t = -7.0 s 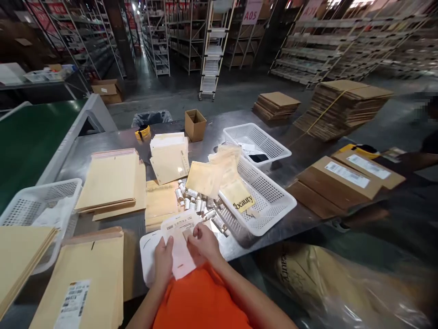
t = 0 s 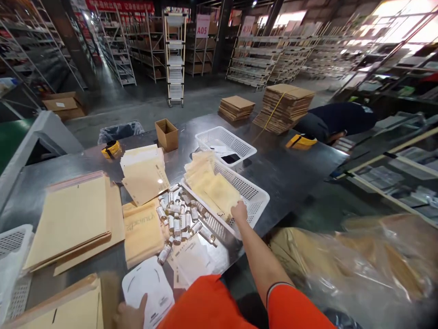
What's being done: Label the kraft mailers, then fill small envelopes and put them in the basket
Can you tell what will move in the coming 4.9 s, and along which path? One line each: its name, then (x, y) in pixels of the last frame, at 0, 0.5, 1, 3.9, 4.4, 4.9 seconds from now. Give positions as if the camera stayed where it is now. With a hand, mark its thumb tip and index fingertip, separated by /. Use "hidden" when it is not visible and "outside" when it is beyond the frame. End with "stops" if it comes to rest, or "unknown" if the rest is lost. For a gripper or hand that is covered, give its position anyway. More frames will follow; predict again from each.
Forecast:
white rounded card stack: (148, 290) (139, 303) hidden (143, 299) stops
pale pink printed pouch: (192, 260) (192, 260) (192, 260) (161, 262) (201, 249) (201, 247)
left hand: (142, 296)/(127, 302) (126, 305)/(122, 314) unknown
right hand: (227, 204)/(231, 202) (227, 214)/(230, 212) (224, 221)/(227, 221) (166, 288)/(171, 264) (204, 263)/(210, 253) (204, 258)/(209, 248)

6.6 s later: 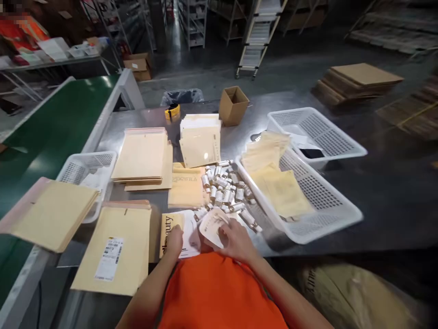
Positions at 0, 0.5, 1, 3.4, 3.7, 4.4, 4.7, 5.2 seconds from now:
pale pink printed pouch: (213, 227) (215, 223) (214, 223) (197, 238) hidden hidden hidden hidden
small yellow envelope: hidden (164, 225) (162, 223) (178, 219) (174, 214) (179, 211) (173, 222) (190, 237)
right hand: (219, 246)/(222, 234) (215, 238)/(221, 231) (214, 238)/(221, 230) (201, 231)/(195, 227) (202, 230)/(195, 215) (199, 232)/(198, 200) (206, 239)/(195, 216) (220, 225)/(214, 208)

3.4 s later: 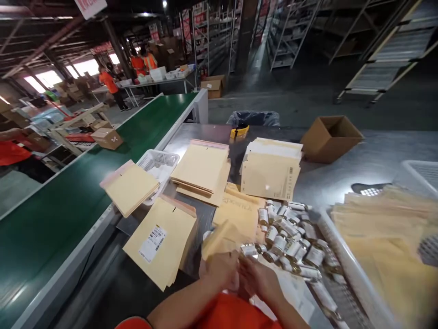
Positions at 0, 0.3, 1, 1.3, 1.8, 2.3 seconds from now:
small yellow envelope: (224, 243) (223, 236) (230, 236) (222, 244) (240, 270) (241, 273)
right hand: (245, 273)/(237, 263) (248, 272)/(243, 250) (245, 273)/(253, 236) (251, 286)/(245, 251) (277, 281)/(279, 257) (278, 270)/(268, 261)

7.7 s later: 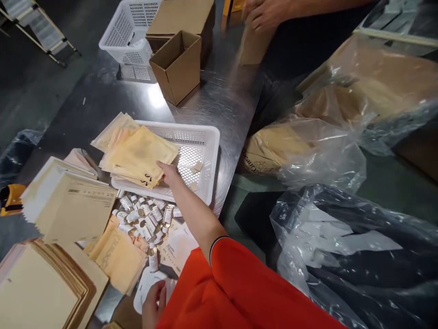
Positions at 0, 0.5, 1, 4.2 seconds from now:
small yellow envelope: hidden (145, 156) (136, 155) (160, 196)
bunch of small yellow envelopes: hidden (121, 149) (117, 152) (115, 191)
pale pink printed pouch: (179, 247) (179, 247) (179, 247) (169, 257)

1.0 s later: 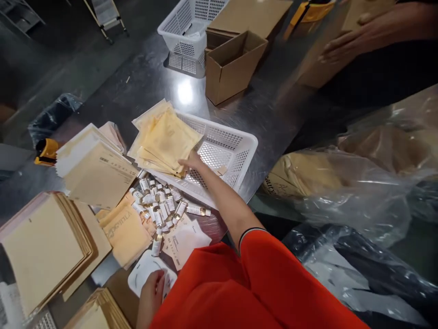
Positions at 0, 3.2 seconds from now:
small yellow envelope: (170, 142) (188, 188)
bunch of small yellow envelopes: (152, 134) (148, 170)
pale pink printed pouch: (185, 240) (176, 247)
right hand: (180, 156)/(184, 152) (184, 230)/(197, 230)

